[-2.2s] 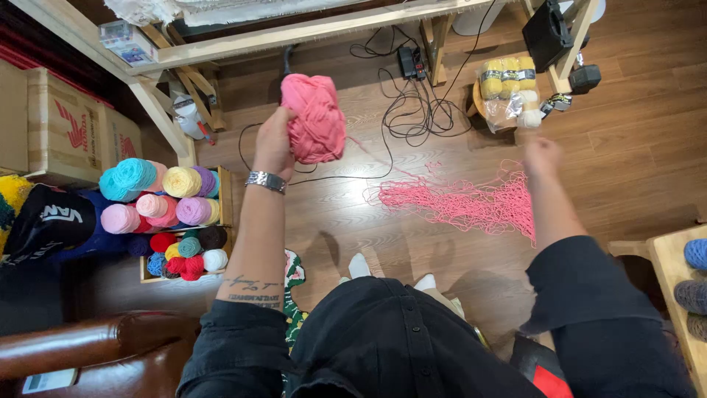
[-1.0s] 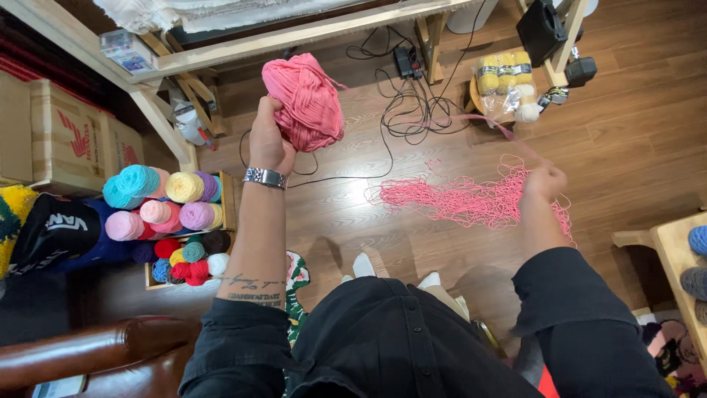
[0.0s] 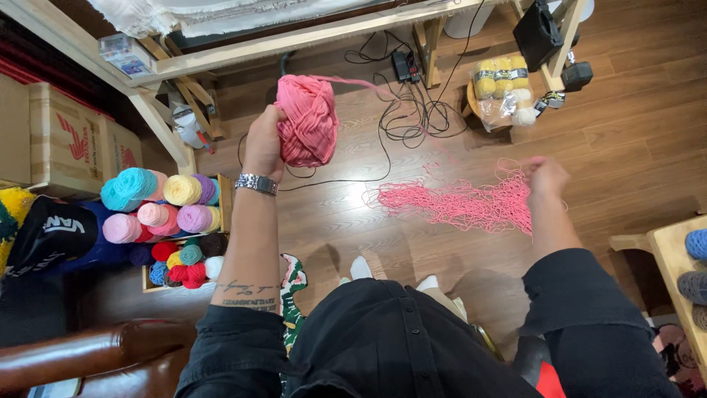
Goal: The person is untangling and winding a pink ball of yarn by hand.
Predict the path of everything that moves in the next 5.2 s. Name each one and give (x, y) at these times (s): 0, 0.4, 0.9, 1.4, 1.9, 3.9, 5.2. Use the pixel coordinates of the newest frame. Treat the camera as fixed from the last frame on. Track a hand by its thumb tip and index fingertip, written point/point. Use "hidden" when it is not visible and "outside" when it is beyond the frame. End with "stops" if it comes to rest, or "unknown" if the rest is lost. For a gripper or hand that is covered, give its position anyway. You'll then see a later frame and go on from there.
pink ball of yarn: (306, 119) (372, 127) (385, 120) (290, 106) (345, 123) (313, 105) (369, 114)
left hand: (286, 117)/(285, 119) (357, 117)/(358, 116) (363, 109)/(373, 107) (271, 116)/(271, 117) (328, 114)/(332, 116) (291, 99)/(293, 103) (353, 108)/(357, 105)
right hand: (546, 161)/(532, 161) (393, 171)/(392, 127) (368, 184)/(362, 156) (533, 142)/(527, 142) (459, 154)/(478, 120) (560, 180)/(557, 188) (429, 162)/(438, 138)

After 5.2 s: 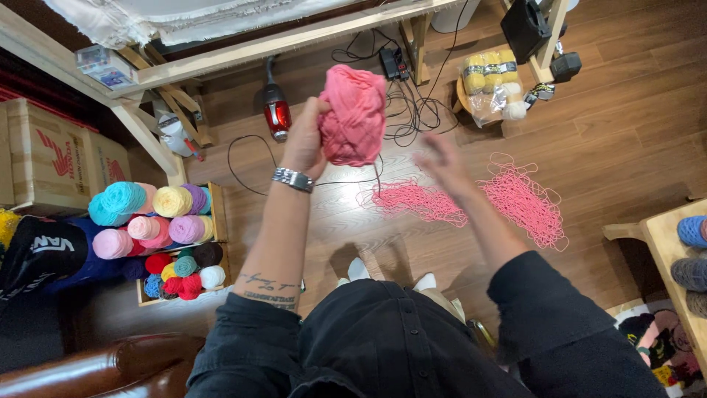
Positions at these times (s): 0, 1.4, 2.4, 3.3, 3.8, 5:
pink ball of yarn: (352, 115) (354, 117) (368, 106) (330, 112) (362, 126) (313, 131)
left hand: (336, 110)/(340, 106) (334, 109)/(341, 107) (348, 101)/(350, 102) (313, 102)/(312, 110) (343, 117)/(353, 116) (292, 146)/(301, 136)
right hand: (417, 160)/(425, 135) (404, 148)/(401, 149) (382, 163)/(377, 163) (542, 95)/(560, 74) (439, 115)/(433, 124) (454, 122)/(452, 130)

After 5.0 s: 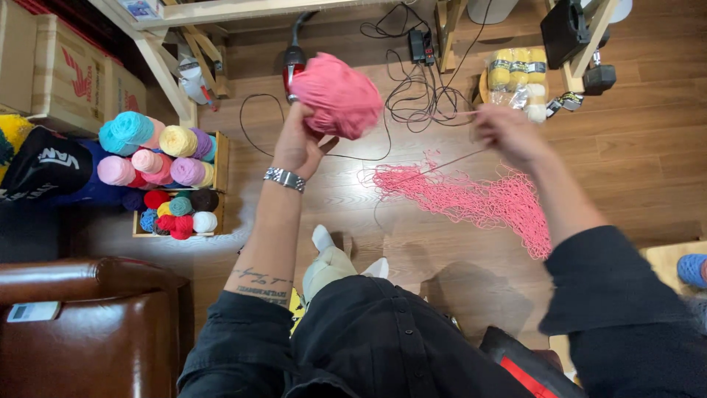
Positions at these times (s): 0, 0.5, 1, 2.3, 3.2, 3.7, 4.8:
pink ball of yarn: (337, 97) (298, 108) (387, 124) (375, 113) (300, 114) (412, 148) (386, 161)
left hand: (313, 108)/(324, 101) (280, 109)/(289, 104) (361, 117)/(372, 117) (353, 104)/(369, 100) (284, 106)/(285, 110) (394, 128)/(398, 134) (369, 142)/(373, 148)
right hand: (481, 115)/(478, 122) (628, 109)/(623, 110) (425, 130)/(410, 114) (396, 170)/(391, 152) (570, 125)/(568, 135) (428, 170)/(428, 150) (367, 219)/(368, 214)

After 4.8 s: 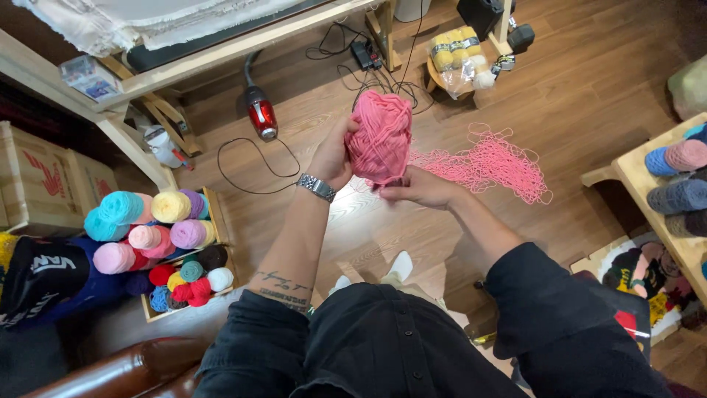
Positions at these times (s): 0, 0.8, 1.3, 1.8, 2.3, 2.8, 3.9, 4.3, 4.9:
pink ball of yarn: (379, 137) (337, 134) (353, 138) (337, 135) (367, 125) (335, 125) (315, 139) (418, 150) (354, 155)
left hand: (359, 125)/(364, 130) (320, 126)/(334, 125) (336, 130)/(346, 130) (322, 124)/(321, 131) (347, 119)/(357, 120) (316, 118)/(328, 117) (299, 134)/(299, 131) (393, 142)/(407, 141) (335, 154)/(343, 146)
right hand: (380, 192)/(379, 188) (509, 165)/(522, 151) (453, 140)/(444, 149) (517, 146)/(532, 141) (428, 168)/(428, 183) (582, 173)/(583, 174) (592, 189)/(589, 200) (406, 217)/(410, 181) (594, 184)/(588, 183)

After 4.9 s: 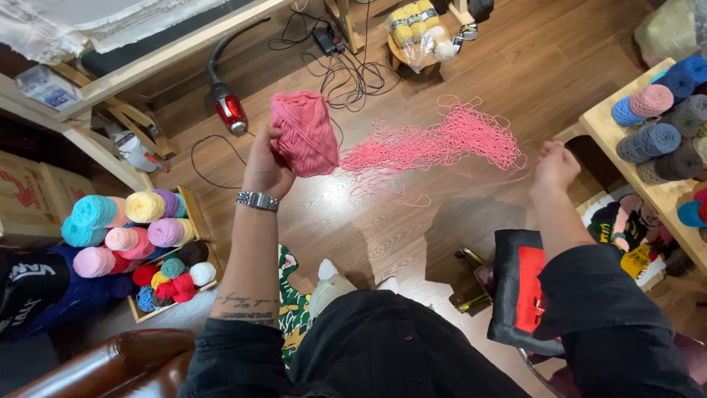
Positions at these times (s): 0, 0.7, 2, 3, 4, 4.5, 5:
pink ball of yarn: (305, 133) (338, 150) (337, 128) (335, 130) (266, 171) (350, 145) (273, 158)
left hand: (285, 133)/(294, 125) (317, 138)/(333, 140) (314, 121)/(327, 118) (313, 129)/(325, 124) (251, 163)/(241, 171) (327, 139)/(336, 143) (255, 148)/(268, 145)
right hand: (549, 141)/(544, 142) (413, 145)/(403, 147) (362, 187)/(356, 164) (406, 154)/(429, 107) (544, 121)/(534, 119) (361, 208)/(356, 199) (534, 137)/(522, 142)

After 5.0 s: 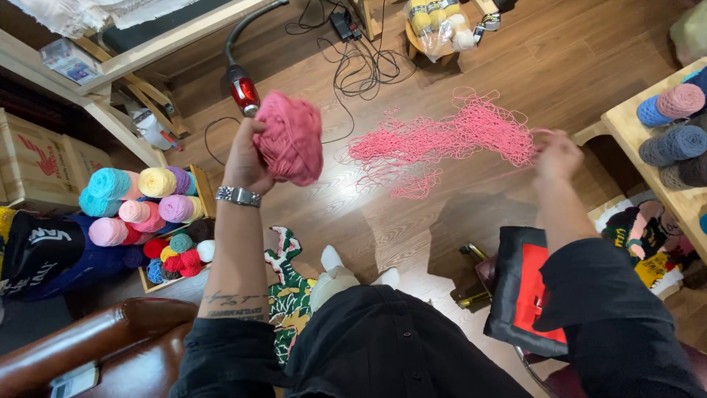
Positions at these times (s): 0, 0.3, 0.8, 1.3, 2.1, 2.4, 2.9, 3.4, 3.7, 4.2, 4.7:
pink ball of yarn: (287, 137) (297, 124) (336, 132) (279, 128) (359, 119) (326, 119) (300, 110) (344, 127) (307, 120) (352, 119) (314, 117)
left hand: (269, 126)/(283, 124) (282, 120)/(292, 114) (322, 122)/(328, 125) (262, 118)/(268, 122) (336, 111)/(353, 107) (309, 114)/(321, 108) (280, 103)/(297, 91) (322, 120)/(331, 122) (286, 114)/(295, 115) (331, 111)/(342, 108) (293, 112)/(304, 109)
right hand: (557, 134)/(544, 139) (527, 138)/(541, 132) (427, 136)/(423, 144) (546, 141)/(558, 147) (355, 182)/(348, 174) (432, 137)/(424, 136) (489, 143)/(508, 135) (421, 124)/(412, 134) (506, 129)/(502, 133) (386, 165)/(379, 167) (513, 138)/(506, 146)

